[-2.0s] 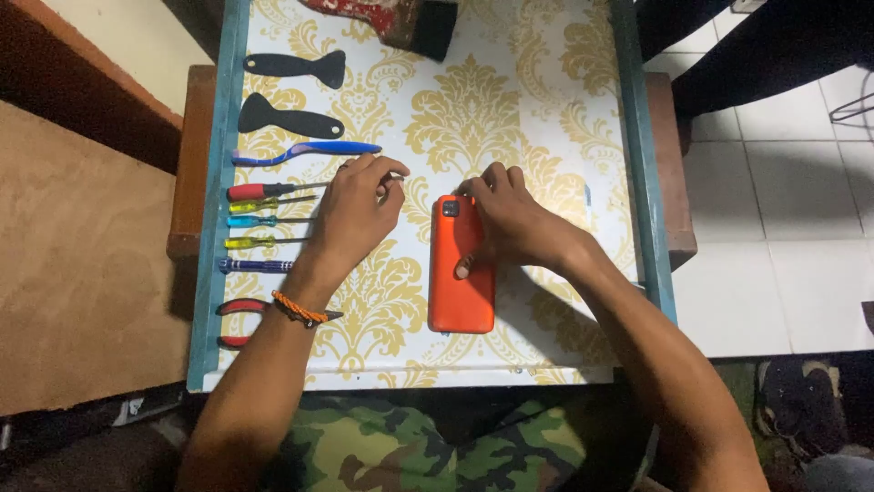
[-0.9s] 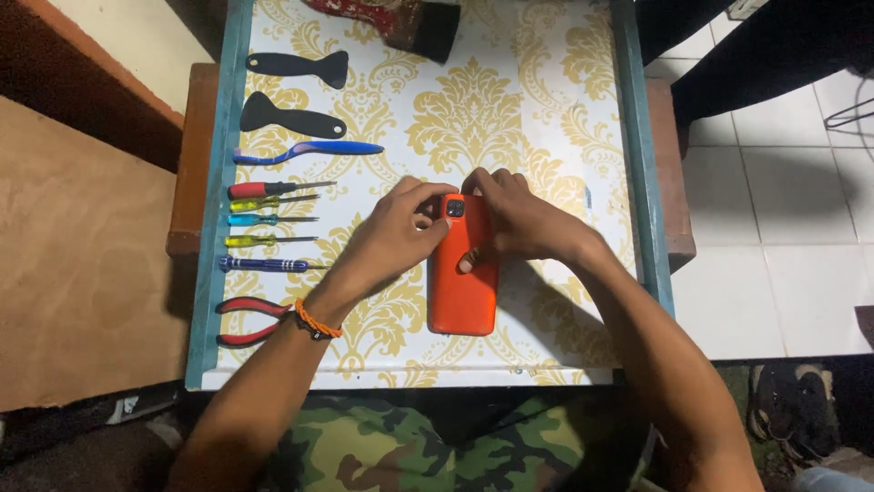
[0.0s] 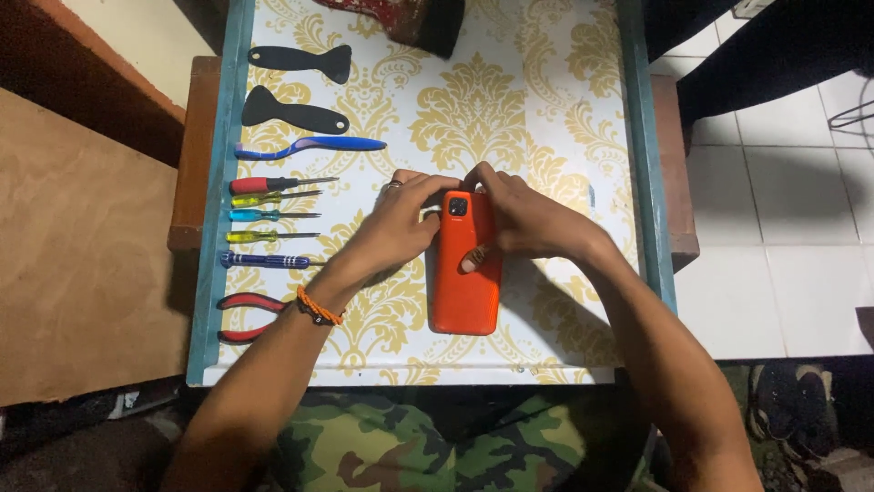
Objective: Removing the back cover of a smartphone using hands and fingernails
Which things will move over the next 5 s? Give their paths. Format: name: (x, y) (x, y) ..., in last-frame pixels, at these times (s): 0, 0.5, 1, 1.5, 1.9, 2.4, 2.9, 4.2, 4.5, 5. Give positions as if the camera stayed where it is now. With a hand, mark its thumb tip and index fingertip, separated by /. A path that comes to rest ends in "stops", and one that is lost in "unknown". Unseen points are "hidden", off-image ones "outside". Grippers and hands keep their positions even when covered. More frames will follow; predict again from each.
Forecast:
orange smartphone: (466, 262) (465, 263) (469, 263) (470, 259) (468, 259) (467, 260) (467, 261) (465, 235) (465, 206) (462, 204)
left hand: (430, 218)/(459, 188) (432, 218)/(464, 189) (431, 224)/(470, 190) (428, 216)/(462, 173) (458, 238)/(464, 179) (457, 237)/(463, 182) (452, 238)/(464, 187) (463, 208)/(456, 153) (467, 208)/(466, 167) (451, 203)/(423, 149)
right hand: (490, 252)/(463, 195) (474, 260)/(464, 194) (474, 254)/(473, 199) (484, 249)/(470, 196) (483, 245)/(466, 196) (471, 225)/(472, 193) (497, 170)/(491, 158) (469, 180)/(467, 173) (493, 144)/(483, 143) (487, 140)/(480, 144)

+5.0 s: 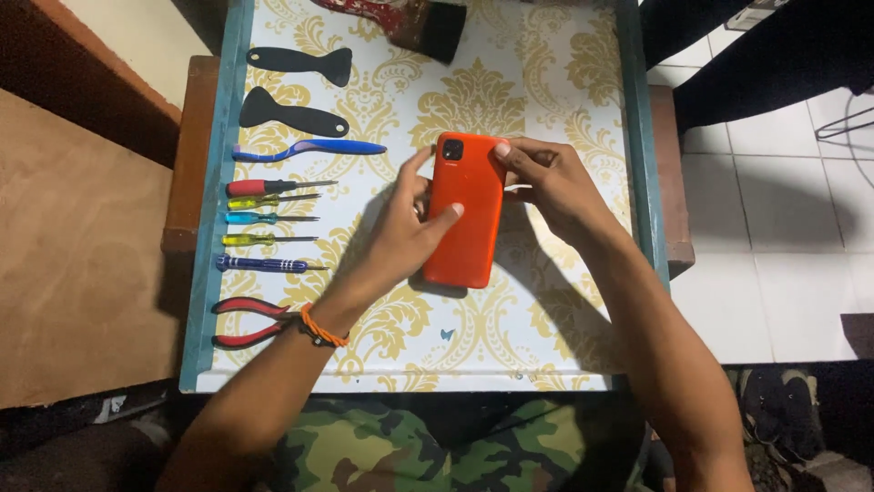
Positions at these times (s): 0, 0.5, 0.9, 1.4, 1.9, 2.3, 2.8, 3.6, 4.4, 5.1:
orange smartphone: (464, 209) (451, 200) (467, 196) (466, 200) (460, 199) (458, 200) (466, 210) (473, 172) (432, 158) (416, 180)
left hand: (454, 209)/(427, 153) (451, 183)/(483, 181) (463, 189)/(473, 162) (463, 203)/(452, 157) (473, 207)/(482, 210) (452, 170)/(494, 182) (470, 210)/(460, 159) (459, 199)/(447, 154) (416, 149)/(365, 111) (429, 166)/(385, 139)
right hand: (491, 145)/(483, 149) (467, 163)/(486, 119) (486, 157)/(499, 121) (486, 157)/(498, 126) (481, 142)/(483, 114) (475, 155)/(482, 114) (479, 173)/(478, 125) (497, 159)/(506, 118) (479, 178)/(492, 149) (458, 207)/(440, 186)

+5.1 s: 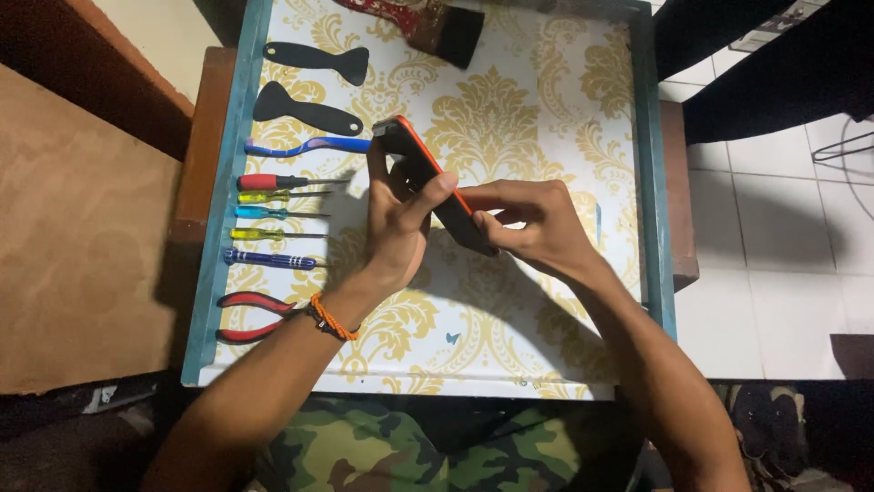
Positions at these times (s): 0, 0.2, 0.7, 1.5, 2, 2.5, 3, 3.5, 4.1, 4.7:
orange smartphone: (436, 186) (432, 187) (433, 190) (445, 191) (456, 199) (460, 202) (467, 209) (468, 210) (468, 212) (485, 209)
left hand: (450, 173)/(406, 143) (452, 174)/(405, 135) (462, 184)/(409, 140) (476, 237)/(400, 126) (493, 246)/(419, 124) (499, 259)/(430, 133) (504, 260)/(434, 129) (502, 261)/(439, 138) (504, 260)/(436, 129) (502, 262)/(459, 143)
right hand: (475, 214)/(459, 192) (471, 229)/(447, 194) (474, 231)/(458, 207) (465, 222)/(469, 214) (487, 226)/(467, 129) (483, 199)/(465, 133) (480, 178)/(476, 152) (480, 161)/(480, 151) (483, 165)/(486, 155) (530, 200)/(494, 174)

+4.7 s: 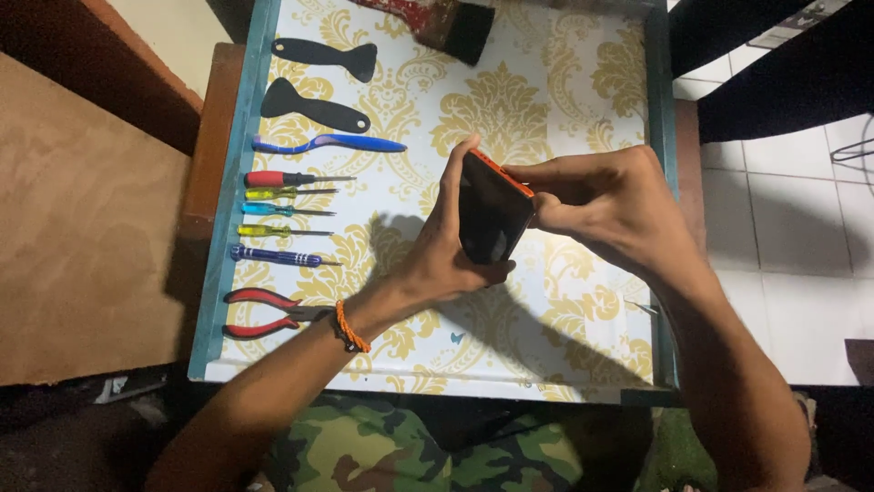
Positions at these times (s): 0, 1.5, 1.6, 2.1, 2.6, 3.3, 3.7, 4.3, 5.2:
orange smartphone: (492, 212) (505, 234) (506, 233) (505, 230) (502, 232) (488, 219) (492, 219) (490, 217) (492, 224)
left hand: (508, 265)/(466, 144) (508, 284)/(494, 166) (508, 281)/(494, 163) (523, 279)/(495, 161) (521, 279)/(497, 161) (510, 260)/(455, 129) (511, 238)/(470, 126) (514, 259)/(471, 131) (517, 277)/(483, 148)
right hand: (537, 203)/(501, 176) (539, 240)/(498, 184) (542, 248)/(502, 173) (558, 251)/(510, 199) (542, 264)/(515, 190) (514, 249)/(513, 175) (510, 249)/(515, 168) (521, 232)/(511, 192) (542, 216)/(523, 193)

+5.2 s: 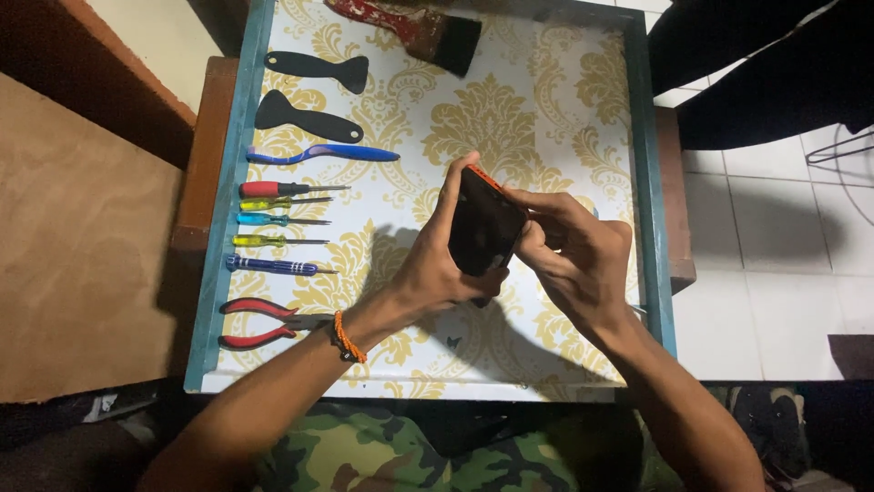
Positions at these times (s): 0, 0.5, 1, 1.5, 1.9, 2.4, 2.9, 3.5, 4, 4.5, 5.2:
orange smartphone: (485, 227) (487, 229) (487, 235) (487, 240) (498, 264) (498, 256) (491, 246) (487, 231) (490, 242) (491, 246) (490, 253)
left hand: (510, 278)/(474, 154) (504, 276)/(478, 162) (497, 276)/(482, 169) (496, 272)/(495, 172) (500, 291)/(528, 218) (496, 285)/(515, 197) (499, 277)/(503, 174) (500, 273)/(479, 159) (505, 280)/(486, 173) (497, 279)/(494, 175) (496, 283)/(503, 192)
right hand: (533, 219)/(514, 196) (537, 230)/(511, 206) (535, 247)/(511, 220) (533, 259)/(518, 239) (539, 261)/(525, 263) (551, 292)/(516, 241) (550, 280)/(521, 228) (529, 262)/(518, 203) (542, 267)/(524, 220) (545, 268)/(523, 231) (538, 278)/(520, 250)

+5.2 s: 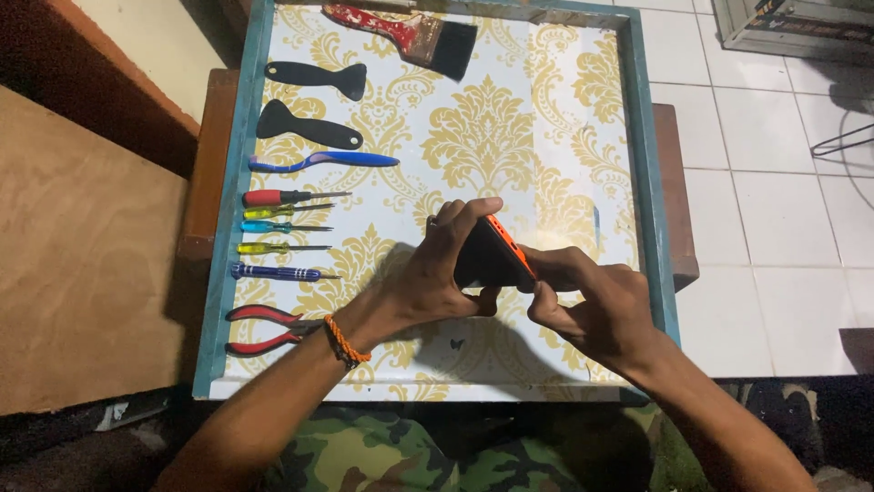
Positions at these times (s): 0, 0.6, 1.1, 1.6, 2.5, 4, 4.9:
orange smartphone: (489, 256) (489, 262) (501, 273) (495, 260) (490, 259) (473, 218) (457, 220)
left hand: (496, 285)/(500, 195) (489, 285)/(512, 209) (491, 289)/(533, 234) (492, 282)/(514, 202) (506, 279)/(522, 204) (469, 189)/(418, 166) (462, 194)/(415, 156)
right hand: (537, 279)/(518, 252) (544, 299)/(528, 280) (542, 290)/(545, 293) (548, 282)/(524, 253) (538, 257)/(514, 235) (508, 263)/(512, 239) (531, 285)/(503, 243)

